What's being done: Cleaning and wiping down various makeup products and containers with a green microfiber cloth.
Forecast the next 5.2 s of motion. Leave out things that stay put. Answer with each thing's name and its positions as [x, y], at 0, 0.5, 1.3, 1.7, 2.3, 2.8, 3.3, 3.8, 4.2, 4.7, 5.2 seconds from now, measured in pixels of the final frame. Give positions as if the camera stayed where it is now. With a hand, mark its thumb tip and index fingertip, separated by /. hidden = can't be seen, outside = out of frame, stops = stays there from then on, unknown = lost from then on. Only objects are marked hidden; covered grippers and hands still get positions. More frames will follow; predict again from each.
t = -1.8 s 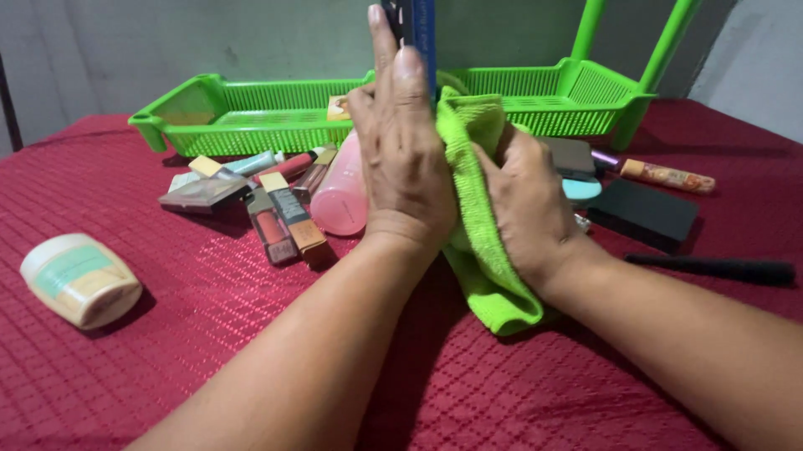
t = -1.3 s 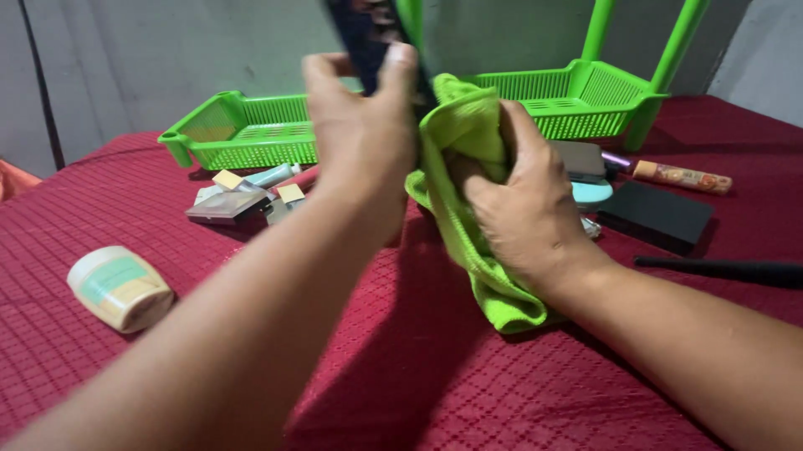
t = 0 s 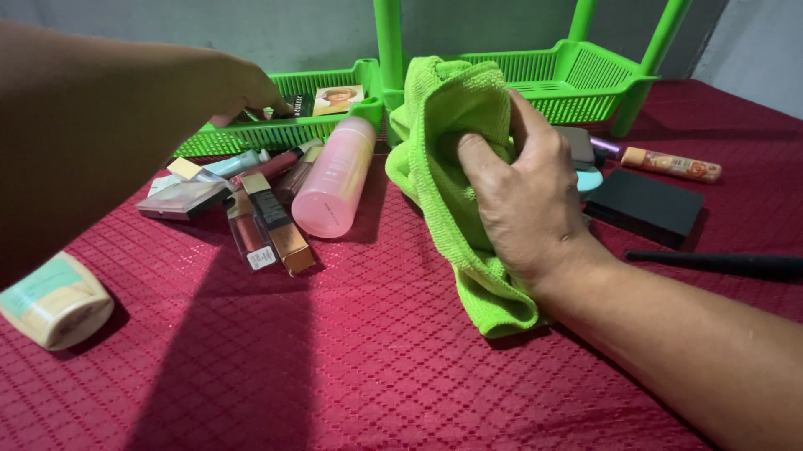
green microfiber cloth: [452, 188] [453, 189] [628, 191] [631, 174] [529, 232] [498, 222] [502, 152] [491, 151] [487, 170] [522, 140] [491, 164]
square clear-grey makeup compact: hidden hidden [436, 169] [436, 169] hidden hidden hidden hidden hidden [451, 17] [414, 35]
left hand: [302, 106]/[290, 115] [288, 77]/[272, 76] [437, 192]/[377, 167] [416, 109]/[428, 70] [372, 51]/[378, 47] [366, 80]/[360, 50] outside [400, 8]/[475, 18] outside outside outside
right hand: [465, 133]/[451, 126] [462, 135]/[452, 115] [675, 96]/[671, 130] [654, 107]/[661, 127] [434, 148]/[437, 122] [392, 168]/[408, 113] [507, 51]/[506, 70] [452, 15]/outside [479, 76]/[471, 96] outside/[472, 23] [451, 70]/[453, 4]

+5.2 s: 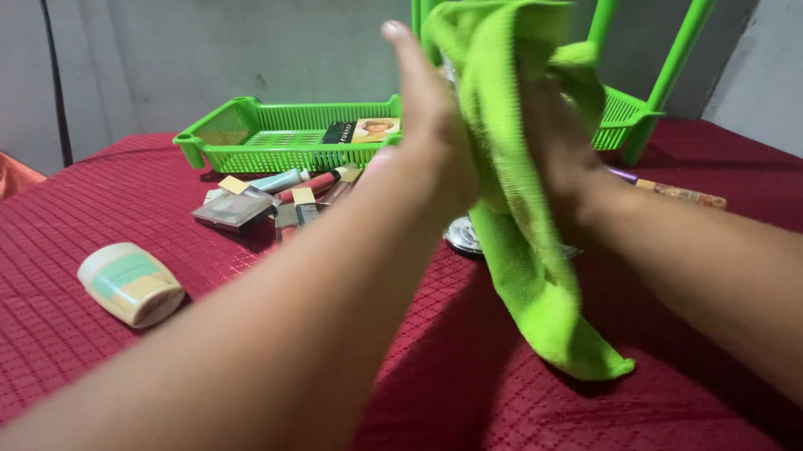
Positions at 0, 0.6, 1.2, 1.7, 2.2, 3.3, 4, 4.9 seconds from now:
green microfiber cloth: [514, 182] [540, 128] [526, 137] [523, 195] [486, 183] [472, 203] [485, 213] [504, 236]
square clear-grey makeup compact: [448, 73] [463, 68] [448, 96] [424, 88] hidden [441, 27] [486, 31] [423, 67]
left hand: [392, 25]/[488, 42] [505, 90]/[467, 72] [463, 103]/[451, 95] [386, 66]/[405, 64] outside outside/[462, 4] outside/[460, 11] [425, 52]/[469, 67]
right hand: [483, 103]/[487, 50] outside [553, 30]/[522, 33] [527, 88]/[508, 88] [493, 75]/[457, 81] [478, 59]/[464, 38] [485, 64]/[471, 36] [511, 133]/[508, 100]

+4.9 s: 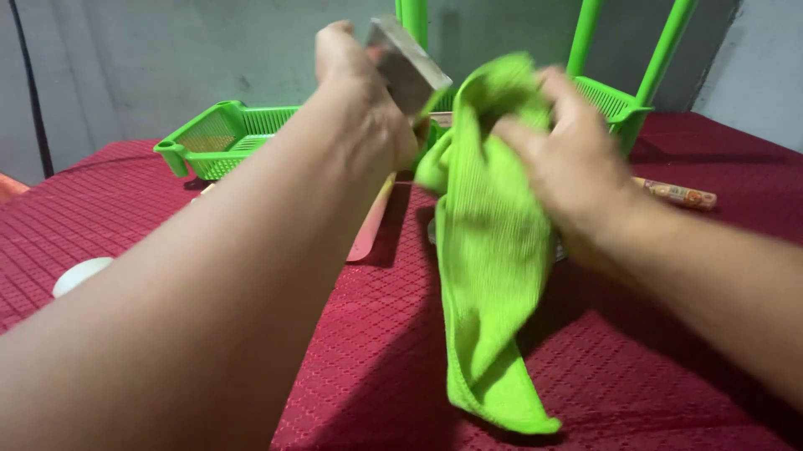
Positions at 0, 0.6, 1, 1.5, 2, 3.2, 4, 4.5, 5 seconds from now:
green microfiber cloth: [489, 232] [486, 215] [483, 202] [470, 195] [465, 206] [492, 201] [501, 201] [463, 166] [472, 172]
square clear-grey makeup compact: [408, 65] [412, 59] [414, 56] [417, 52] [405, 24] [408, 76] [421, 78] [431, 84] [441, 91]
left hand: [407, 51]/[453, 65] [419, 65]/[472, 78] [414, 14]/[465, 35] [383, 15]/[435, 28] outside/[403, 10] [363, 55]/[422, 62] [373, 44]/[417, 48] [397, 37]/[470, 40] [419, 30]/[460, 24]
right hand: [493, 130]/[490, 97] [470, 98]/[452, 74] [469, 78]/[452, 65] [478, 72]/[454, 50] [468, 68]/[447, 61] [477, 70]/[452, 80] [517, 119]/[489, 91] [450, 59]/[425, 39] [470, 51]/[445, 66]

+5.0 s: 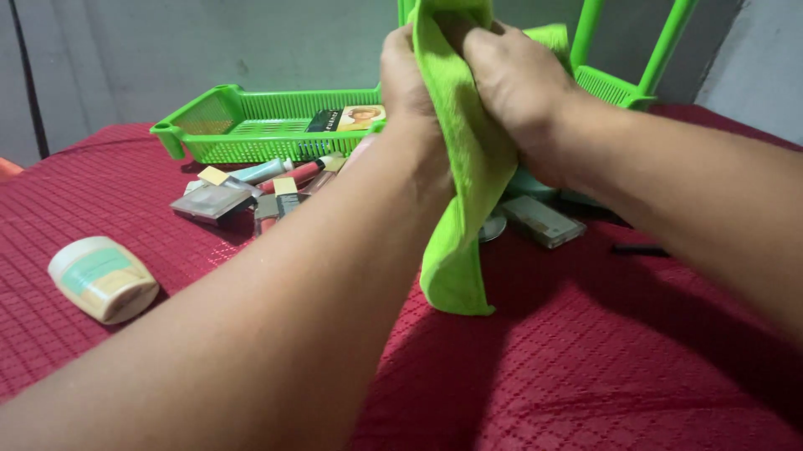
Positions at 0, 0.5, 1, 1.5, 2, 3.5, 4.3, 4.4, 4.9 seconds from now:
green microfiber cloth: [472, 163] [500, 172] [521, 157] [511, 168] [508, 206] [471, 182] [477, 158] [461, 143] [456, 157]
square clear-grey makeup compact: [442, 79] [453, 86] [465, 84] [396, 58] [514, 63] [407, 116] stops
left hand: [420, 15]/[462, 10] [418, 20]/[457, 30] [373, 25]/[465, 70] [392, 21]/[458, 35] outside/[478, 42] [401, 114]/[381, 129] [406, 83]/[393, 95] [428, 87]/[402, 97] [378, 89]/[396, 85]
right hand: [472, 36]/[446, 52] [493, 74]/[465, 42] [507, 39]/[483, 30] [535, 62]/[503, 55] [493, 38]/[460, 58] [466, 187]/[457, 104] [429, 131]/[445, 86] [445, 109]/[469, 70] [421, 142]/[425, 86]

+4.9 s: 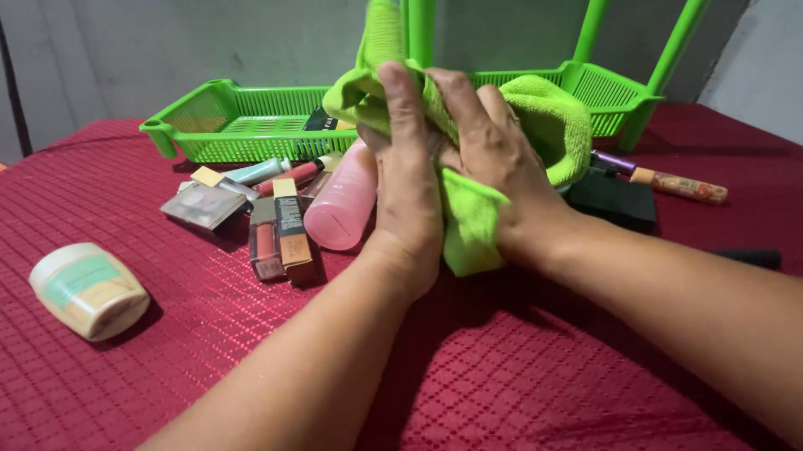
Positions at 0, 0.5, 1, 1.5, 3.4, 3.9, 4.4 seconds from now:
green microfiber cloth: [464, 157] [471, 164] [518, 138] [488, 148] [490, 172] stops
square clear-grey makeup compact: [410, 116] [409, 115] [407, 114] [411, 124] [406, 112] [401, 136] [384, 125]
left hand: [386, 84]/[400, 79] [384, 84]/[403, 92] [428, 81]/[395, 76] [475, 73]/[395, 80] [441, 147]/[404, 98] [445, 156]/[415, 102] [435, 142]/[392, 104]
right hand: [427, 140]/[432, 80] [438, 173]/[439, 98] [500, 83]/[523, 36] [466, 112]/[492, 67] unknown

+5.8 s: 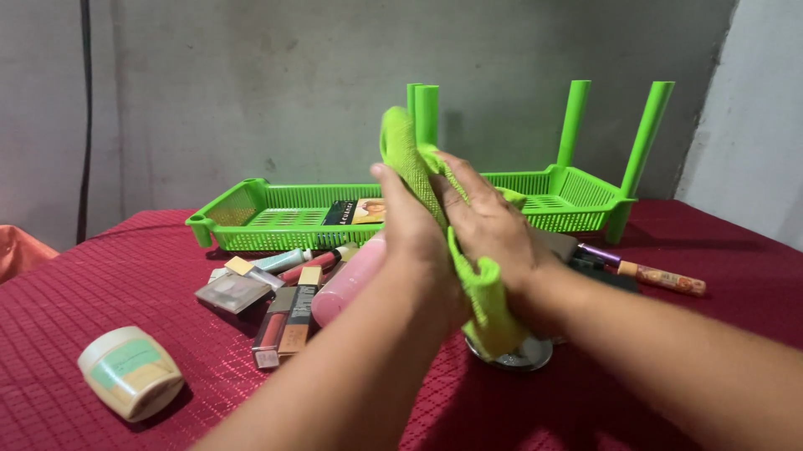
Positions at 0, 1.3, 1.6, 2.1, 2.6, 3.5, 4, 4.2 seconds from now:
green microfiber cloth: [458, 238] [474, 243] [517, 218] [492, 250] [492, 256] [564, 208] [515, 241] [550, 213]
square clear-grey makeup compact: hidden hidden [457, 206] hidden hidden [488, 185] hidden hidden
left hand: [379, 162]/[453, 151] [405, 169]/[470, 168] [465, 185]/[446, 169] [440, 129]/[476, 141] [424, 96]/[486, 126] [465, 146]/[469, 158] [419, 135]/[437, 159] [429, 118]/[505, 138]
right hand: [442, 177]/[437, 149] [461, 173]/[462, 162] [530, 156]/[523, 155] [462, 157]/[458, 145] [488, 142]/[475, 133] [523, 121]/[508, 133] [471, 122]/[443, 124] [465, 136]/[442, 133]

